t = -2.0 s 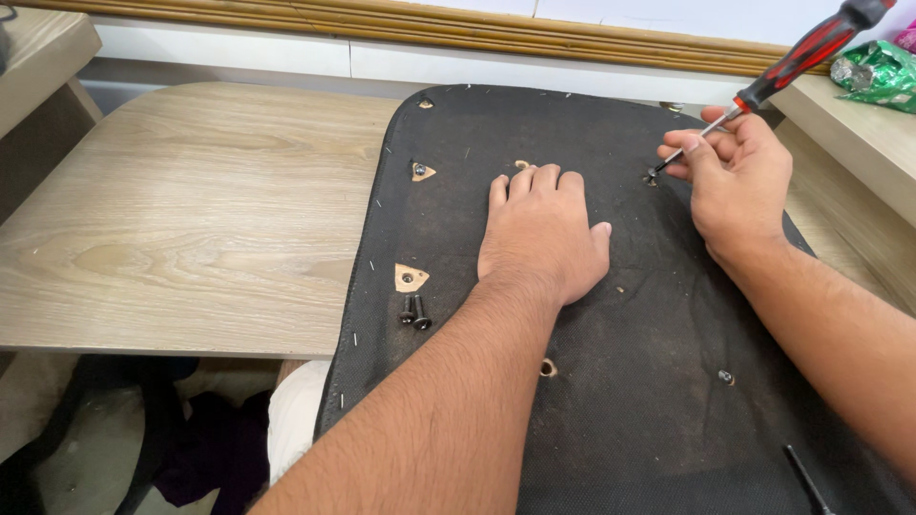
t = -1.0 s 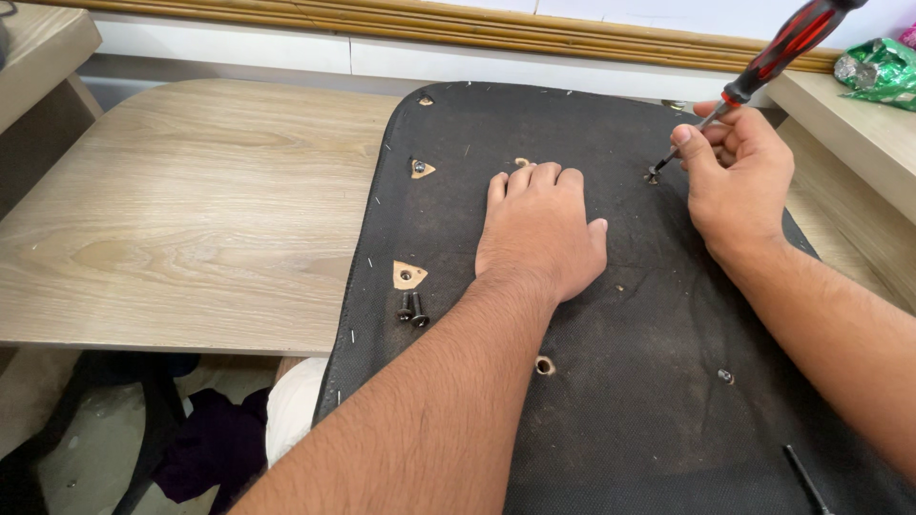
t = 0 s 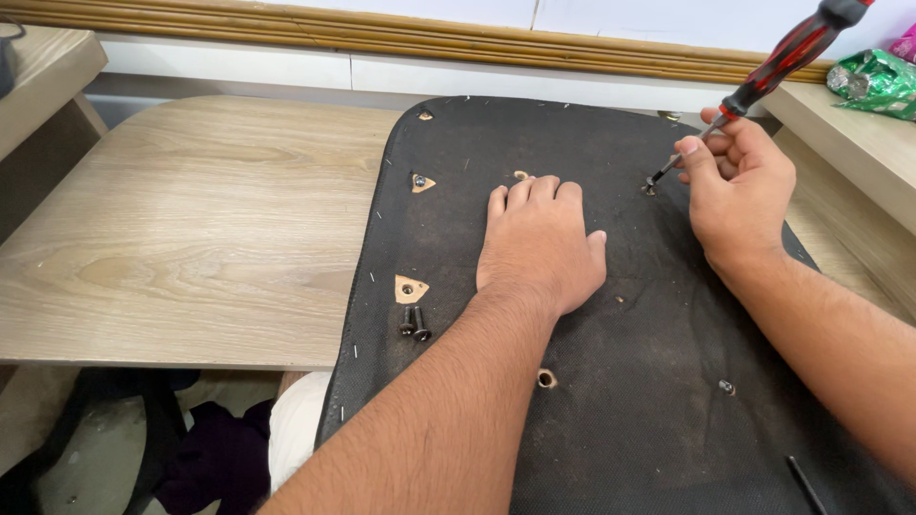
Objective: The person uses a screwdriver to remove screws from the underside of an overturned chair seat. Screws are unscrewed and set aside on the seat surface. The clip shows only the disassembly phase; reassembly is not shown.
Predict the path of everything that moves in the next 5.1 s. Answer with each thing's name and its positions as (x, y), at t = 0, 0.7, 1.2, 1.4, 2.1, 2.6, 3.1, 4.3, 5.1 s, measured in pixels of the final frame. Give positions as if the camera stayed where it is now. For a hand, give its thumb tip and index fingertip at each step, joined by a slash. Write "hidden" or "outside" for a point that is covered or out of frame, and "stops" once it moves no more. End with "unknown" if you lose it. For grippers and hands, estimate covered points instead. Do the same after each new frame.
right hand: (688, 143)/(701, 118) (681, 150)/(696, 125) (680, 146)/(702, 137) (683, 144)/(696, 139) (681, 146)/(689, 142) (681, 146)/(694, 140) (682, 145)/(691, 136) stops

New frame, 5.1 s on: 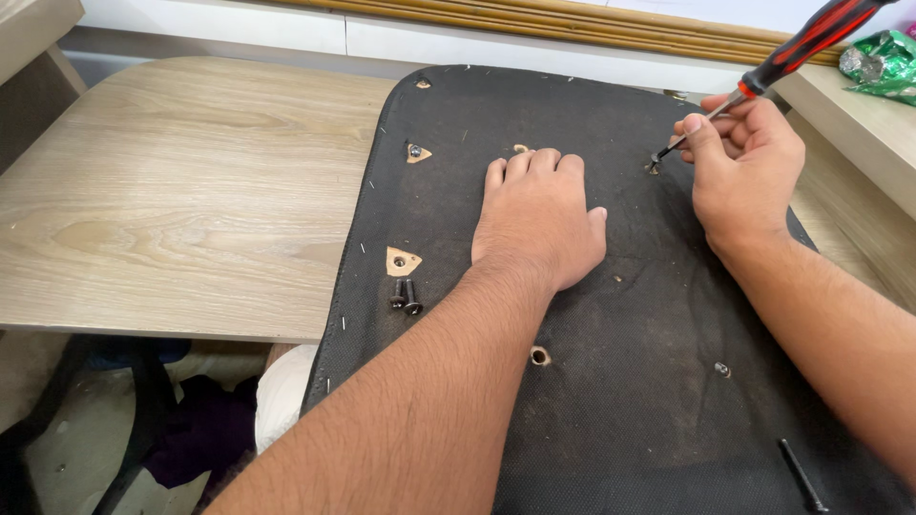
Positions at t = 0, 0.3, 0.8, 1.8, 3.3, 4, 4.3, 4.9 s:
red and black screwdriver: (773, 69) (761, 65) (764, 61) (777, 62) (653, 136) stops
black screw: (654, 162) (654, 161) (655, 160) (656, 160) (569, 152) (569, 152) hidden hidden
right hand: (696, 119)/(705, 107) (686, 117)/(694, 108) (691, 116)/(700, 108) (698, 117)/(699, 108) (667, 132)/(663, 134) (669, 143)/(687, 130) (604, 189)/(605, 166) (597, 206)/(584, 174)

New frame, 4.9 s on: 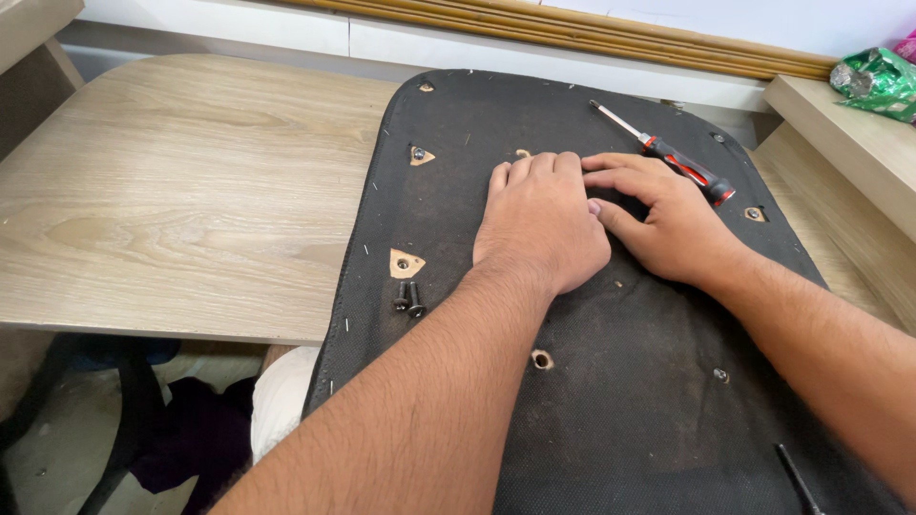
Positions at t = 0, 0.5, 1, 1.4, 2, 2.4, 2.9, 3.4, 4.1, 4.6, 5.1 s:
left hand: (588, 206)/(565, 177) (573, 179)/(550, 140) (547, 168)/(536, 137) (558, 188)/(550, 160) (559, 192)/(553, 168) (567, 197)/(555, 169) (579, 193)/(556, 171) stops
right hand: (596, 211)/(584, 180) (588, 252)/(559, 195) (615, 192)/(608, 175) (665, 152)/(671, 147) (650, 161)/(661, 155) (654, 162)/(664, 153) (664, 162)/(678, 160) (655, 167)/(667, 165) stops

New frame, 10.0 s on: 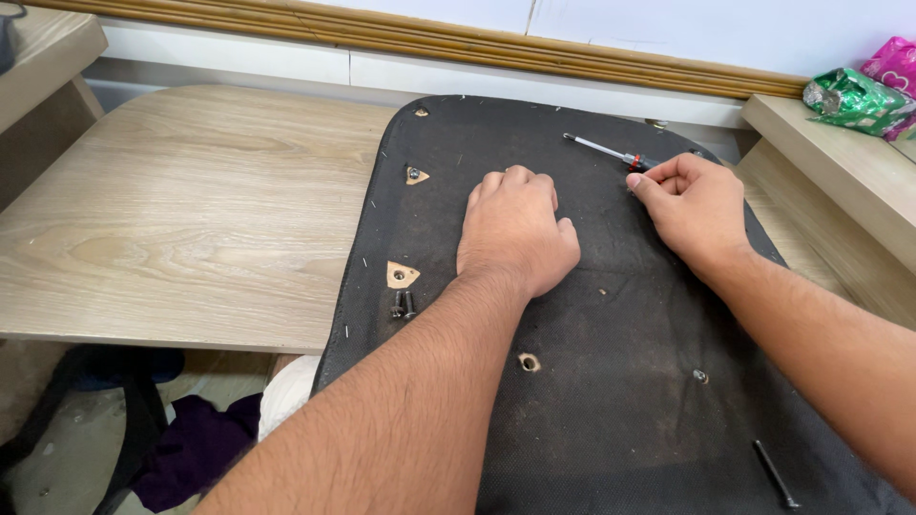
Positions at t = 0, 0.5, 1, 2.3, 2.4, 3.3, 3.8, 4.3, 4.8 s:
left hand: (564, 223)/(544, 204) (582, 254)/(552, 195) stops
right hand: (639, 182)/(647, 184) (639, 181)/(641, 183) (633, 187)/(627, 177) (631, 179)/(638, 181) (632, 180)/(640, 180) (636, 179)/(636, 172) (637, 178)/(644, 179) (634, 176)/(649, 184) (630, 181)/(639, 186)

